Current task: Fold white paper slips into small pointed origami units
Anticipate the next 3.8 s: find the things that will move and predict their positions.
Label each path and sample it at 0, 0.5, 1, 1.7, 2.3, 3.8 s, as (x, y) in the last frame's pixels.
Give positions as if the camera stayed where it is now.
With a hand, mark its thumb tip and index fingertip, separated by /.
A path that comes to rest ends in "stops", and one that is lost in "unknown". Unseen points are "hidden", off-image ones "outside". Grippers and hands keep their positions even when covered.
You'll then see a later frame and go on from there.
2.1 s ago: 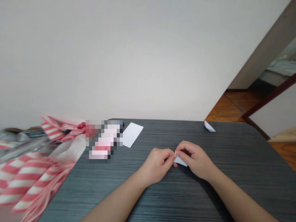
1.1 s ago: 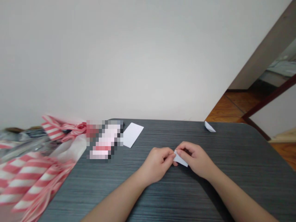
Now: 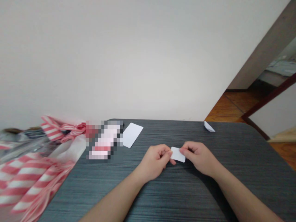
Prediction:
small folded white paper slip: (178, 155) (175, 161) (176, 159) (176, 157) (173, 158) (175, 154)
right hand: (181, 150)/(185, 158) (177, 155)/(180, 162) (180, 153)/(183, 160) (179, 151)/(182, 158) (178, 153)/(182, 162) (177, 161)/(176, 158)

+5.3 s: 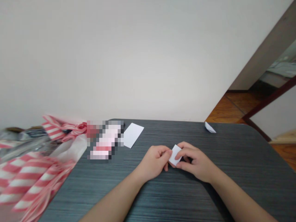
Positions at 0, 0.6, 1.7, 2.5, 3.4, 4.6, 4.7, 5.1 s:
right hand: (177, 166)/(176, 163) (179, 155)/(178, 158) (178, 155)/(178, 144) (179, 154)/(177, 144) (176, 155)/(179, 162) (178, 156)/(180, 162) stops

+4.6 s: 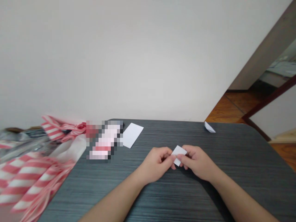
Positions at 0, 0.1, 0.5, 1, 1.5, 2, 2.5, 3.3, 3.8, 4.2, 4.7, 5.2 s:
small folded white paper slip: (179, 154) (178, 155) (178, 155) (177, 153) (177, 152) (176, 157) (176, 151) (179, 149) (173, 155) (172, 153) stops
left hand: (176, 157)/(176, 165) (176, 157)/(176, 166) (176, 157)/(176, 166) (175, 154)/(175, 166) (174, 153)/(173, 165) (174, 154)/(173, 157) (175, 155)/(173, 160) (170, 145)/(173, 156) (175, 151)/(173, 156) (174, 151)/(173, 154) (175, 154)/(176, 157) (175, 154)/(175, 157)
right hand: (177, 157)/(179, 163) (177, 157)/(179, 164) (177, 158)/(178, 164) (179, 154)/(182, 162) (180, 152)/(184, 160) (179, 157)/(185, 164) (180, 152)/(181, 156) (184, 151)/(177, 149) (180, 157)/(172, 155) (179, 159)/(175, 160) (180, 154)/(180, 157) (178, 154)/(177, 153)

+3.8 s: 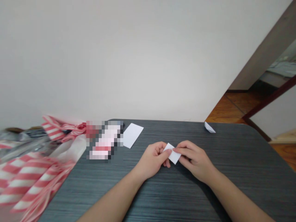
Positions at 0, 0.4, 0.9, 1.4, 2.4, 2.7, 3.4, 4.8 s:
left hand: (174, 150)/(172, 155) (173, 150)/(172, 153) (175, 153)/(175, 156) (174, 153)/(174, 155) (173, 153)/(175, 158) (173, 152)/(174, 157) (177, 158)/(176, 156) (175, 156)/(175, 164)
right hand: (179, 156)/(171, 154) (178, 158)/(174, 159) (179, 153)/(179, 156) (177, 153)/(176, 152) (178, 152)/(179, 159) (178, 152)/(178, 159) (178, 153)/(179, 161) (179, 150)/(182, 159)

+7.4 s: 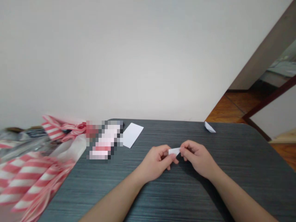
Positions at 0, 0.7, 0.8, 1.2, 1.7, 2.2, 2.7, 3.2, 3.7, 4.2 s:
small folded white paper slip: (174, 152) (177, 152) (176, 152) (173, 153) (177, 157) (177, 157) (178, 160) (179, 160) (176, 156) (174, 160)
left hand: (178, 155)/(176, 160) (178, 158)/(180, 157) (178, 158)/(179, 154) (179, 160)/(172, 155) (177, 156)/(175, 160) (177, 156)/(174, 163) (177, 158)/(171, 168) (175, 155)/(172, 168) (175, 152)/(173, 165) (175, 153)/(172, 164)
right hand: (180, 150)/(182, 155) (179, 151)/(178, 154) (179, 152)/(176, 152) (179, 153)/(181, 155) (178, 153)/(180, 156) (177, 154)/(180, 160) (177, 153)/(176, 157) (179, 150)/(181, 157) (179, 153)/(184, 162) (176, 158)/(180, 165)

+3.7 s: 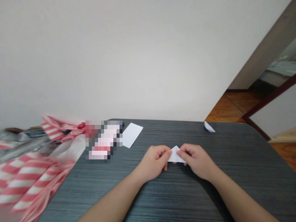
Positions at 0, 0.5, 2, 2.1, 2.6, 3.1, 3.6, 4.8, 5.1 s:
right hand: (177, 152)/(183, 162) (175, 158)/(179, 165) (178, 153)/(179, 158) (178, 153)/(178, 158) (176, 158)/(179, 163) (175, 157)/(177, 164) (177, 155)/(181, 162) (179, 153)/(183, 161) (180, 151)/(184, 158)

